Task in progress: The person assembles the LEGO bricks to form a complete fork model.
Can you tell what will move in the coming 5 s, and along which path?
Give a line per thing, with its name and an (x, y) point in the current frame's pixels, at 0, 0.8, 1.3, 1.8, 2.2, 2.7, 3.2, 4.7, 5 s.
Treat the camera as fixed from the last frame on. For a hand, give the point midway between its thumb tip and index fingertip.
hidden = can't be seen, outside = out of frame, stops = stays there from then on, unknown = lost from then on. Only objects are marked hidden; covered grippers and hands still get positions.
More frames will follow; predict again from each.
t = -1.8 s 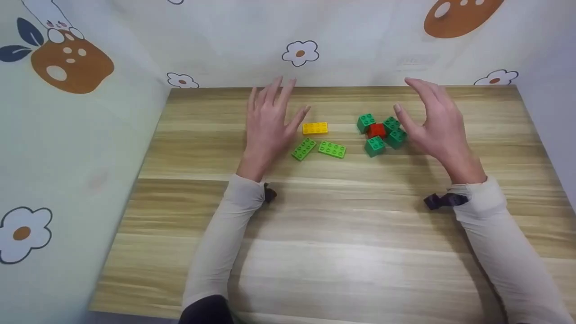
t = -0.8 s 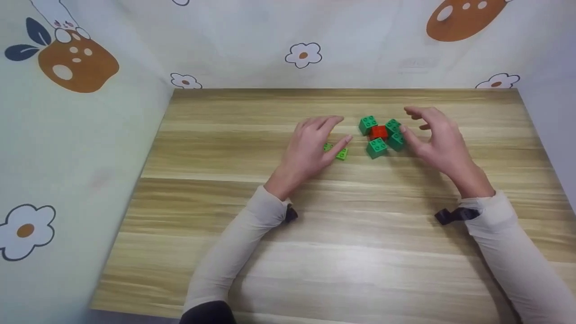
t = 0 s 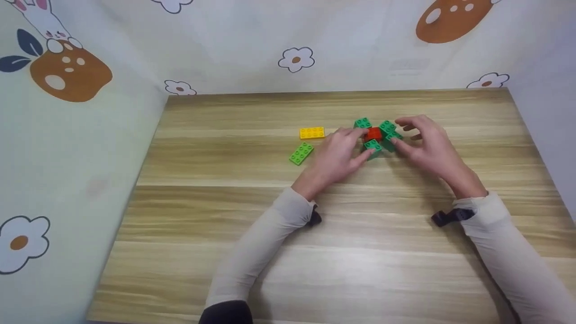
dark green 2x2 brick: (373, 148) (372, 148) (372, 148) (371, 159) (361, 163) (358, 164) stops
dark green 2x2 brick: (392, 141) (393, 141) (393, 141) (393, 140) (387, 139) (374, 146) (365, 153) (360, 157) (360, 157)
left hand: (368, 144) (367, 152) (367, 153) (367, 164) (357, 166) (352, 166) stops
right hand: (391, 134) (390, 141) (390, 143) (389, 140) (384, 140) (370, 149) (362, 156) (357, 159) (357, 160)

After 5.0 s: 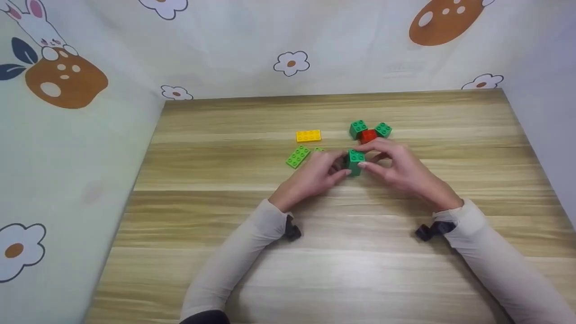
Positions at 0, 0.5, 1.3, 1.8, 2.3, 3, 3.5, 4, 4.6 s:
dark green 2x2 brick: (354, 169) (354, 170) (354, 170) (354, 169) (354, 169) (355, 169) (354, 168) (351, 152) (335, 140)
dark green 2x2 brick: (356, 159) (356, 160) (356, 160) (356, 159) (356, 160) (356, 159) (357, 158) (356, 140) (337, 129)
left hand: (347, 167) (347, 167) (347, 167) (347, 167) (347, 168) (347, 167) (343, 164) (309, 157) (294, 159)
right hand: (353, 162) (353, 162) (354, 163) (354, 164) (353, 163) (354, 162) (355, 164) (354, 147) (336, 134)

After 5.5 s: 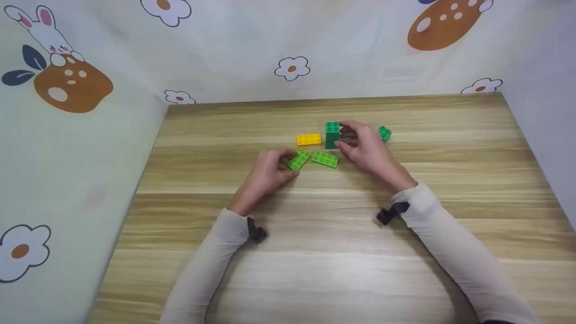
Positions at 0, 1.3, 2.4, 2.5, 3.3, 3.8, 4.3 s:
lime green 2x4 plate: (299, 160) (318, 169) stops
lime green 2x4 plate: (325, 159) (344, 170) stops
left hand: (294, 167) (308, 173) stops
right hand: (333, 137) (350, 175) (362, 157) (368, 149) (380, 139) (383, 141) (386, 137)

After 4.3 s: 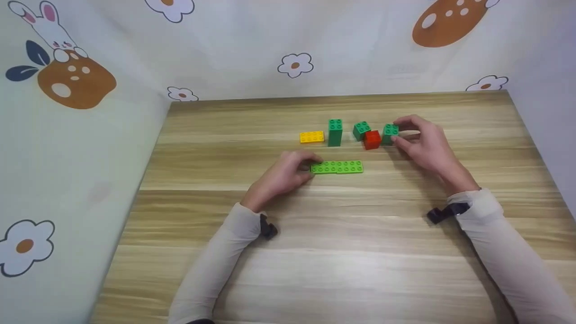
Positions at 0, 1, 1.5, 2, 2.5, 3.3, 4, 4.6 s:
dark green 2x2 brick: (390, 134) (370, 138) (361, 159) (358, 162) stops
right hand: (389, 134) (371, 139) (360, 161) (359, 164) (357, 166) (356, 167) (356, 168) (350, 165)

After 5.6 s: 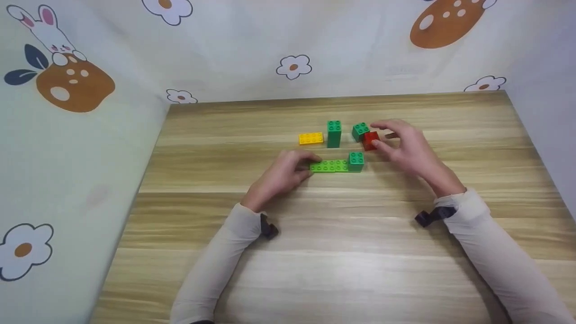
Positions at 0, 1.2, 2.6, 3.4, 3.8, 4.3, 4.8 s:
red 2x2 brick: (370, 140) (369, 140) (341, 152) (337, 160) stops
right hand: (369, 138) (369, 140) (340, 154) (336, 162) stops

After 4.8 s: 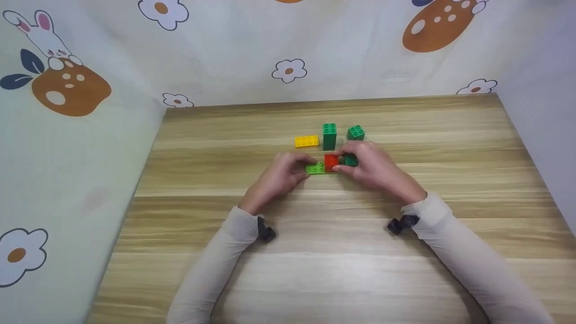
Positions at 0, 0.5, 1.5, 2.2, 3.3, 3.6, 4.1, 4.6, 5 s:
dark green 2x2 brick: (356, 133) (356, 133) (356, 133) (357, 136) (356, 134) (354, 131) (343, 136) (333, 146) (326, 154)
right hand: (330, 166) (331, 164) (344, 145) (354, 139) (355, 135) (353, 132) (343, 137) (333, 146) (326, 155)

